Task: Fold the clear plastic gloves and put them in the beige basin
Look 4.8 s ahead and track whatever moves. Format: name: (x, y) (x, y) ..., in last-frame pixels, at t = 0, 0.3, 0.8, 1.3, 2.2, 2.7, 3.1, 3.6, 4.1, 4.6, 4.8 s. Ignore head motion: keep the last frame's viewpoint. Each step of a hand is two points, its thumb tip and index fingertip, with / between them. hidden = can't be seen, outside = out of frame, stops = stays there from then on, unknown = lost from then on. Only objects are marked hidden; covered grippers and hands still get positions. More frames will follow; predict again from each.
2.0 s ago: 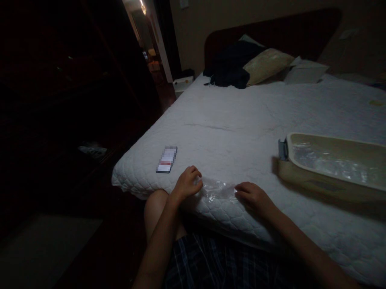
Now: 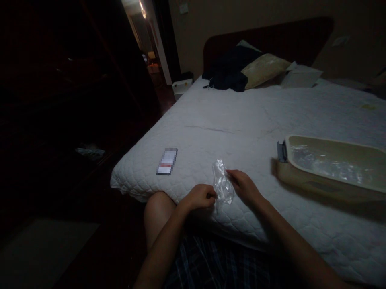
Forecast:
left hand: (212, 199)/(217, 200) (208, 186)/(211, 181) (215, 183)/(217, 182) (215, 184)/(218, 182) (214, 188)/(218, 183) (215, 194)/(215, 190) (216, 189)/(218, 180) (215, 185)/(221, 179) (220, 186)/(222, 179) (217, 184)/(219, 182) (217, 182)/(218, 181)
right hand: (231, 178)/(226, 173) (236, 186)/(231, 181) (233, 186)/(227, 180) (231, 185)/(225, 179) (231, 185)/(225, 182) (232, 186)/(225, 183) (231, 186)/(225, 182) (232, 186)/(227, 182) (233, 185)/(228, 182) (233, 185)/(227, 181) (232, 182)/(228, 178)

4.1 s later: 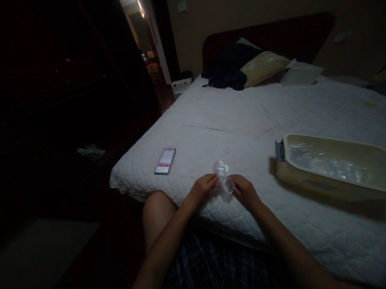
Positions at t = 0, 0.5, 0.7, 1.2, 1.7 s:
clear plastic glove: (223, 179) (220, 183) (221, 180) (222, 174) (217, 171)
left hand: (217, 185)/(220, 179) (215, 184)/(217, 181) (215, 181)/(216, 180) (216, 174)/(214, 183) (215, 173)/(212, 181)
right hand: (231, 185)/(225, 181) (231, 184)/(225, 181) (230, 182)/(226, 177) (228, 179)/(227, 175) (223, 183)/(218, 177)

